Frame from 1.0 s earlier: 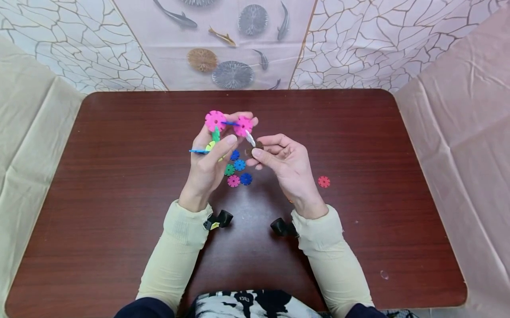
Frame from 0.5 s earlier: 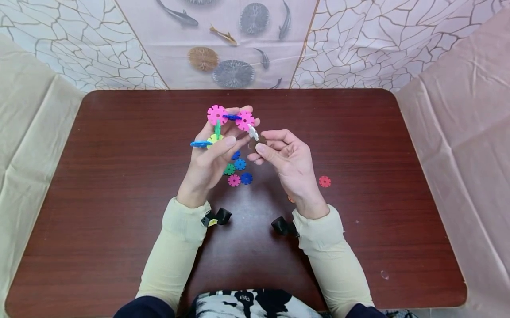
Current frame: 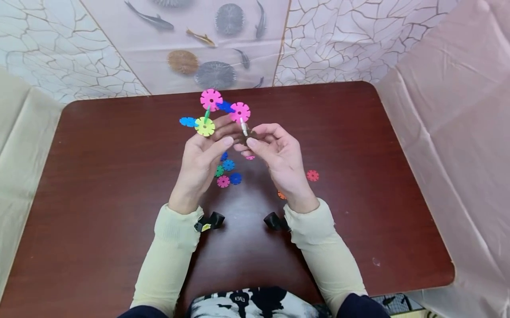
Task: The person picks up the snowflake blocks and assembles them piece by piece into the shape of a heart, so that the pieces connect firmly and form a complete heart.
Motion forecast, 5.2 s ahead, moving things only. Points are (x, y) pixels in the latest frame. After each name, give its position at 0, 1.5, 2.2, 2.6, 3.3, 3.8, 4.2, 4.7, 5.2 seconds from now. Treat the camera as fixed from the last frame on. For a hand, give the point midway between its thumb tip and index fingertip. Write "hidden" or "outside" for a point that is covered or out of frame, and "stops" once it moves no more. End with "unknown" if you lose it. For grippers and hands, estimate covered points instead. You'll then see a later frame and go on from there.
multicolored snowflake block chain: (222, 111) (211, 107) (211, 108) (212, 110) (207, 113) (214, 107) (219, 107) (206, 108) (188, 112)
orange snowflake block: (281, 195) (280, 193) (241, 152) (242, 147) (240, 144) (239, 145) (244, 143) (229, 150) (209, 155)
left hand: (238, 127) (237, 133) (237, 132) (240, 134) (239, 135) (237, 133) (236, 132) (226, 130) (203, 135)
right hand: (257, 138) (286, 194) (247, 159) (247, 154) (245, 151) (246, 148) (248, 145) (235, 157) (283, 165)

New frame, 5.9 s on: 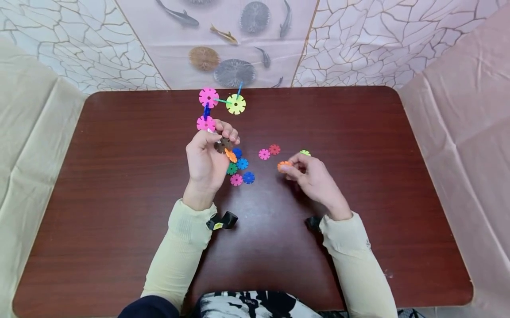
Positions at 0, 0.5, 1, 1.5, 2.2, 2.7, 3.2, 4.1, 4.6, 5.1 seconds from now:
multicolored snowflake block chain: (210, 110) (205, 111) (218, 110) (220, 110) (217, 110) (217, 110) (210, 110) (221, 115) (231, 120) (235, 123)
orange snowflake block: (231, 155) (230, 157) (235, 158) (240, 156) (237, 155) (236, 156) (226, 156) (224, 163) (224, 167) (226, 168)
orange snowflake block: (284, 166) (243, 167) (243, 168) (249, 166) (245, 165) (243, 165) (234, 167) (226, 175) (228, 179) (230, 180)
dark blue snowflake block: (249, 178) (249, 178) (249, 178) (249, 178) (249, 178) (249, 178) (249, 178) (285, 122) stops
left hand: (225, 133) (223, 139) (224, 130) (229, 131) (220, 124) (222, 124) (216, 118) (224, 117) (232, 123) (238, 124)
right hand: (288, 170) (246, 172) (248, 171) (253, 166) (253, 166) (253, 164) (252, 179) (287, 124) (291, 113) (288, 114)

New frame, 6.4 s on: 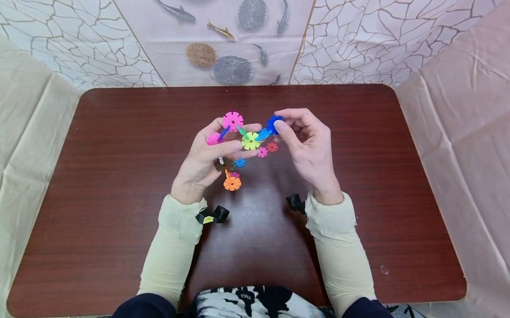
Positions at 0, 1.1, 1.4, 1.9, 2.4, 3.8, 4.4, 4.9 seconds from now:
multicolored snowflake block chain: (229, 132) (224, 131) (222, 129) (218, 127) (215, 125) (222, 125) (226, 135) (244, 180)
orange snowflake block: (227, 174) (223, 174) (224, 172) (219, 171) (219, 170) (221, 173) (228, 186) (250, 149)
orange snowflake block: (232, 184) (228, 182) (228, 182) (225, 181) (225, 180) (226, 184) (233, 198) (248, 141)
dark blue snowflake block: (275, 125) (268, 130) (268, 128) (261, 121) (257, 116) (261, 106) (262, 115) (220, 193)
red snowflake block: (324, 178) (324, 178) (324, 178) (324, 178) (324, 175) (277, 121) (278, 125) (271, 128)
left hand: (247, 135) (242, 138) (242, 134) (234, 133) (232, 131) (235, 123) (241, 128) (238, 124)
right hand: (281, 121) (274, 128) (274, 126) (308, 152) (323, 175) (278, 120) (276, 125) (270, 129)

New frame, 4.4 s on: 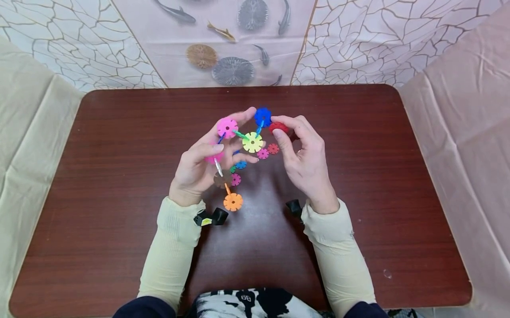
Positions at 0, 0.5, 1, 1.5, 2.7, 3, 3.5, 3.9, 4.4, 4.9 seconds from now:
multicolored snowflake block chain: (226, 138) (245, 183) (245, 183) (244, 182) (217, 160) (201, 151) (214, 163) (217, 160) (214, 160) (211, 157)
orange snowflake block: (228, 189) (251, 152) (251, 152) (250, 151) (241, 165) (230, 182) (217, 215) (217, 210) (216, 208) (216, 205)
orange snowflake block: (233, 201) (249, 143) (249, 143) (249, 143) (246, 160) (237, 184) (223, 226) (221, 221) (220, 219) (221, 216)
dark blue snowflake block: (263, 117) (220, 196) (220, 196) (219, 193) (207, 124) (211, 115) (252, 143) (255, 143) (251, 141) (245, 134)
red snowflake block: (278, 128) (272, 131) (308, 133) hidden (233, 184) (232, 199) (278, 141) (281, 147) (271, 145) (259, 143)
left hand: (241, 131) (238, 126) (202, 130) (227, 196) (220, 127) (224, 123) (257, 151) (260, 143) (258, 137) (251, 130)
right hand: (277, 127) (271, 131) (298, 137) (256, 169) (234, 177) (238, 188) (269, 139) (270, 145) (275, 138) (264, 145)

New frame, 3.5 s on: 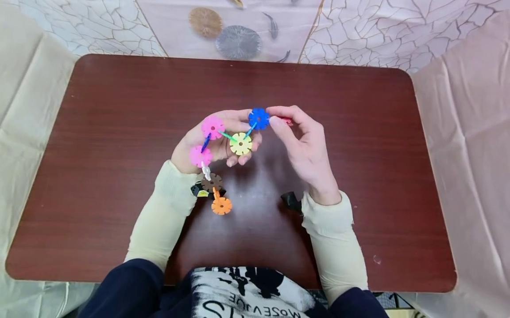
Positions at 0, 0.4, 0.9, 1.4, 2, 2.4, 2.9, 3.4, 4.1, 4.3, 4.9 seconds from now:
multicolored snowflake block chain: (215, 138) (218, 135) (215, 135) (212, 131) (207, 131) (208, 135) (211, 136) (213, 135) (215, 135) (214, 134) (210, 131)
orange snowflake block: (216, 194) (216, 189) (215, 187) (216, 184) (212, 185) (213, 184) (219, 183) (221, 182) stops
orange snowflake block: (222, 206) (220, 201) (219, 199) (220, 196) (217, 196) (218, 193) (225, 192) (226, 190) (229, 192) (227, 188) (231, 190)
dark blue snowflake block: (258, 118) (261, 119) (256, 117) (250, 108) (247, 110) (246, 112) (249, 112) (249, 110) (252, 111) (249, 108) (240, 102)
red snowflake block: (285, 120) (288, 127) (277, 124) (266, 120) (262, 121) (262, 124) (263, 123) (261, 120) (263, 119) (262, 117) (256, 110)
left hand: (261, 130) (265, 122) (263, 115) (256, 107) (254, 108) (255, 107) (258, 106) (258, 106) (260, 106) (257, 103) (253, 100)
right hand: (275, 118) (276, 125) (281, 117) (269, 123) (267, 126) (265, 127) (266, 126) (266, 124) (267, 123) (274, 119) (308, 138)

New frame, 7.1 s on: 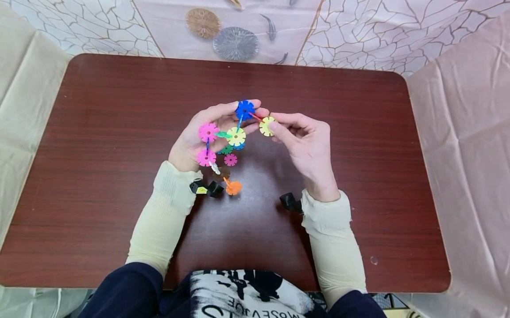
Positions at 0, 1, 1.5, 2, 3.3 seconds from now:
multicolored snowflake block chain: (214, 139) (213, 139) (226, 116) (232, 97) (222, 92)
orange snowflake block: (227, 181) (228, 182) (228, 164) (224, 148) (216, 143)
orange snowflake block: (233, 188) (235, 189) (233, 173) (228, 158) (220, 155)
dark blue snowflake block: (245, 110) (245, 111) (262, 95) (273, 83) (260, 79)
red snowflake block: (257, 117) (256, 119) (272, 104) (280, 96) (269, 90)
yellow-green snowflake block: (268, 126) (266, 126) (280, 115) (286, 110) (275, 103)
left hand: (252, 105) (252, 106) (246, 95) (241, 95) (235, 89)
right hand: (275, 121) (273, 121) (288, 113) (294, 111) (300, 125)

